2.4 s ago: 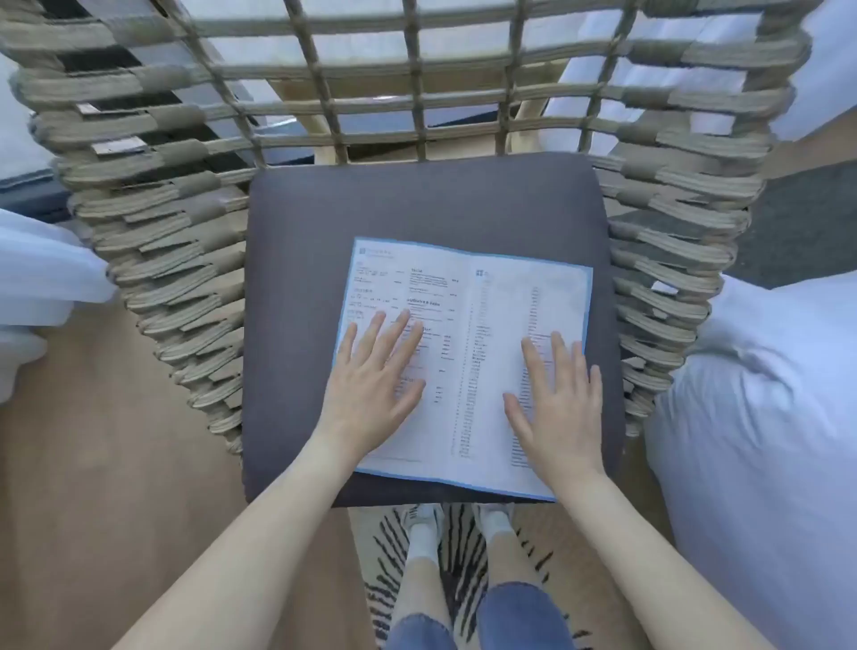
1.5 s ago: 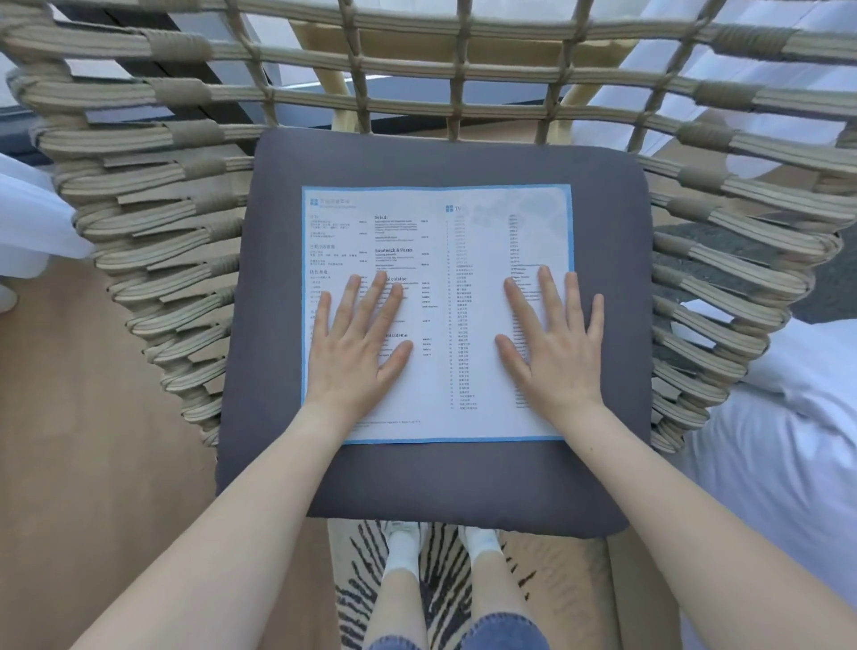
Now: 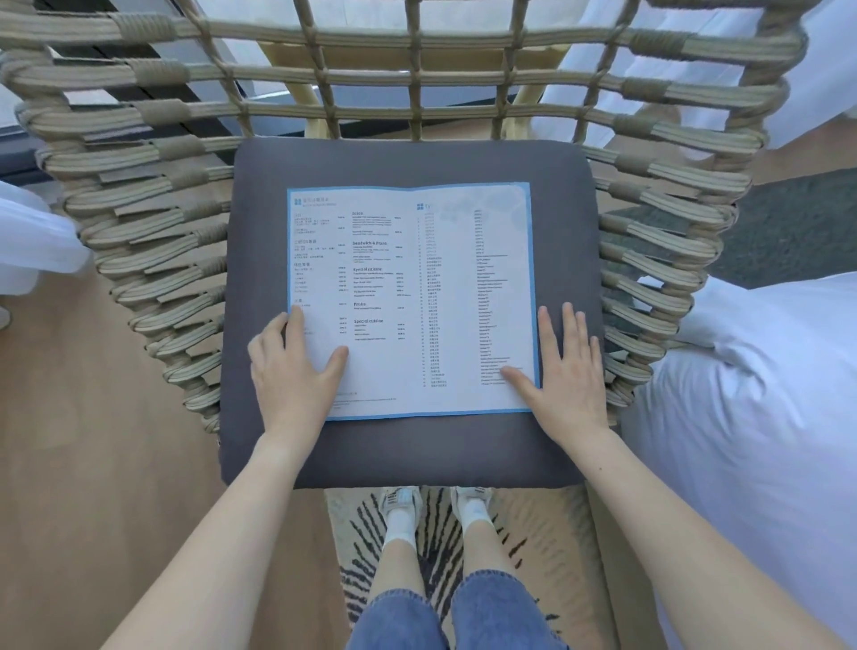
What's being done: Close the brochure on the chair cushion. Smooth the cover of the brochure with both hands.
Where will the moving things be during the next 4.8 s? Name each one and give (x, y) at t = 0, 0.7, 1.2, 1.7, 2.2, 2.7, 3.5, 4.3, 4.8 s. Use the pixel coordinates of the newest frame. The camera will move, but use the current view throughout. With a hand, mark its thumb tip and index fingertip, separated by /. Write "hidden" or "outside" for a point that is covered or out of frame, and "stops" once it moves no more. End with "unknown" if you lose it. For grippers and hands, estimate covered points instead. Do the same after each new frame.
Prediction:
white brochure with blue border: (415, 303) (422, 300) (495, 293) (485, 293) (477, 291) stops
left hand: (340, 351)/(295, 313) (350, 345)/(323, 283) (479, 335)/(482, 256) (506, 348)/(502, 317) (471, 361)/(465, 312) (462, 357)/(457, 315) (461, 226)/(449, 192) (437, 235)/(428, 194) (467, 355)/(461, 317)
right hand: (508, 362)/(549, 309) (508, 362)/(548, 308) (544, 336)/(558, 300) (562, 339)/(570, 306) (523, 351)/(538, 304) (498, 353)/(511, 308) (476, 225)/(483, 185) (498, 227)/(514, 186) (479, 356)/(486, 316)

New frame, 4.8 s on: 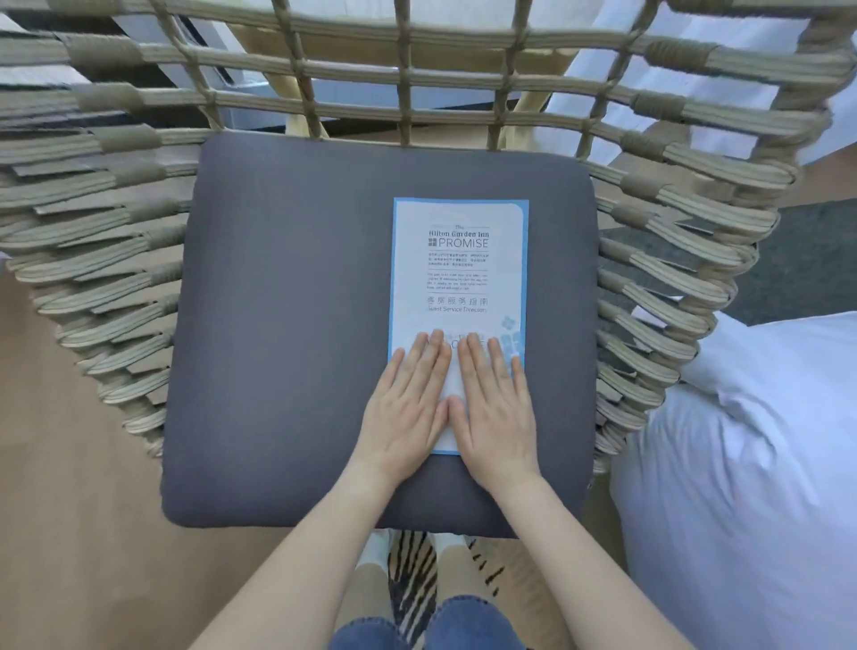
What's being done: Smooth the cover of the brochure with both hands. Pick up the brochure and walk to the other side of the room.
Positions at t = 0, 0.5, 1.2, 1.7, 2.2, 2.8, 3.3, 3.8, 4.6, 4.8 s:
white brochure with blue border: (458, 322) (458, 322) (459, 327) (451, 353) hidden hidden hidden hidden hidden hidden
left hand: (444, 390)/(441, 345) (399, 399)/(395, 350) (394, 334)/(376, 284) (406, 366)/(413, 314) unknown
right hand: (458, 391)/(468, 345) (482, 399)/(501, 348) (515, 343)/(543, 293) (499, 366)/(515, 307) unknown

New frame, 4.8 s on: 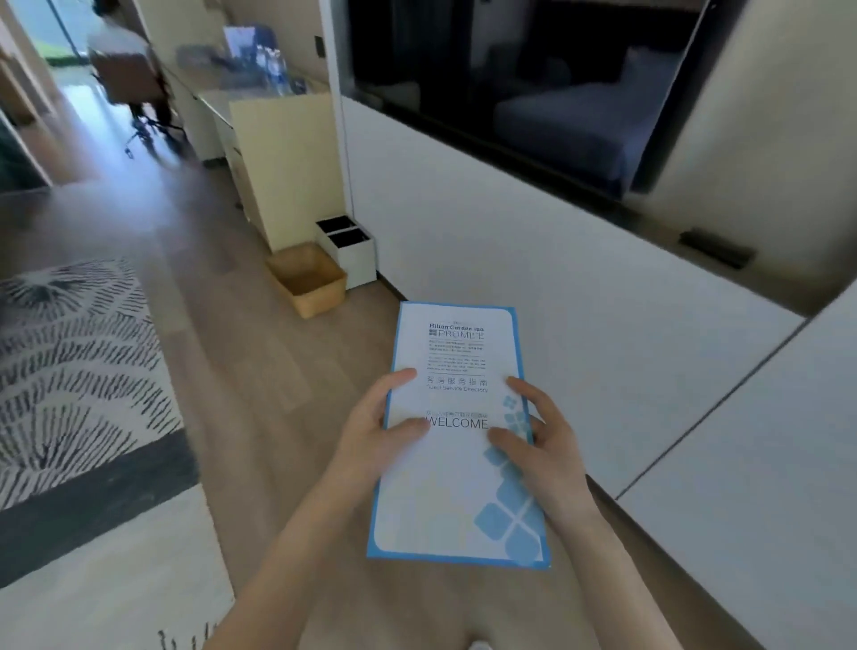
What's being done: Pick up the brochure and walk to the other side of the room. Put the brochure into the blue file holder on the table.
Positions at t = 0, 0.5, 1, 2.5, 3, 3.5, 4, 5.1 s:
white brochure with blue border: (458, 421) (312, 309) (200, 201) (121, 91) (130, 67) (135, 56) (164, 55) (210, 43)
left hand: (426, 424)/(416, 379) (288, 319)/(263, 296) (177, 204)/(159, 187) (109, 92)/(101, 82) (121, 68)/(114, 59) (124, 51)/(124, 46) (156, 53)/(157, 45) (203, 42)/(210, 35)
right hand: (490, 434)/(503, 384) (339, 311)/(328, 274) (223, 203)/(219, 174) (133, 93)/(135, 82) (140, 68)/(142, 58) (145, 61)/(149, 53) (171, 60)/(176, 52) (212, 49)/(218, 42)

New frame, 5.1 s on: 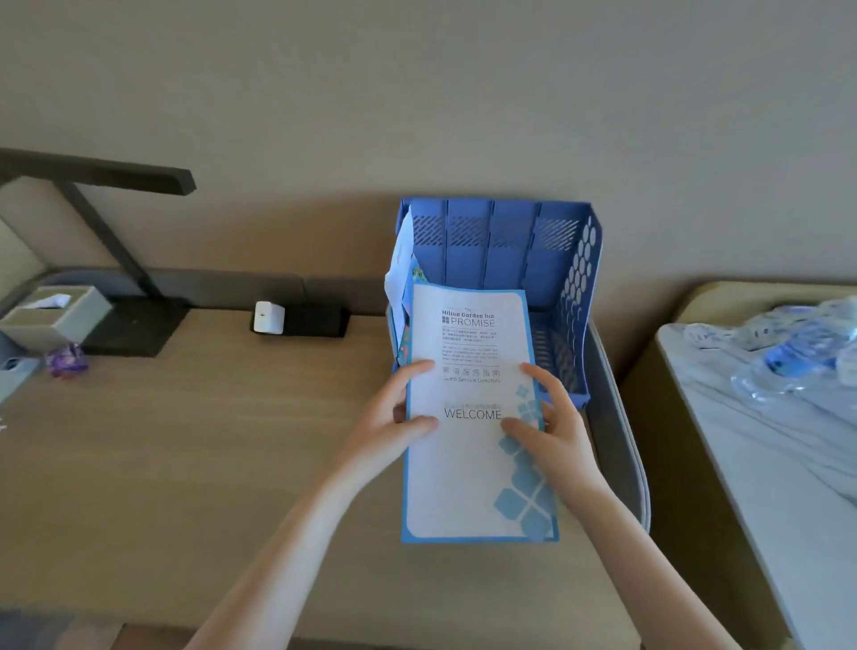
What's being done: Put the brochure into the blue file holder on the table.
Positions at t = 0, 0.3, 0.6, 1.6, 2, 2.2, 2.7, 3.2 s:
white brochure with blue border: (474, 407) (462, 317) (456, 272) (420, 300) (415, 305) (415, 302) (422, 304) (423, 300)
left hand: (434, 424)/(436, 367) (428, 346)/(433, 291) (425, 311)/(436, 258) (428, 348)/(420, 307) (425, 351)/(416, 316) (429, 349)/(421, 314) (435, 348)/(426, 315) (443, 345)/(428, 311)
right hand: (506, 423)/(520, 373) (495, 355)/(501, 298) (484, 299)/(482, 249) (442, 318)/(428, 274) (434, 323)/(421, 277) (435, 319)/(421, 272) (443, 319)/(429, 272) (446, 316)/(431, 269)

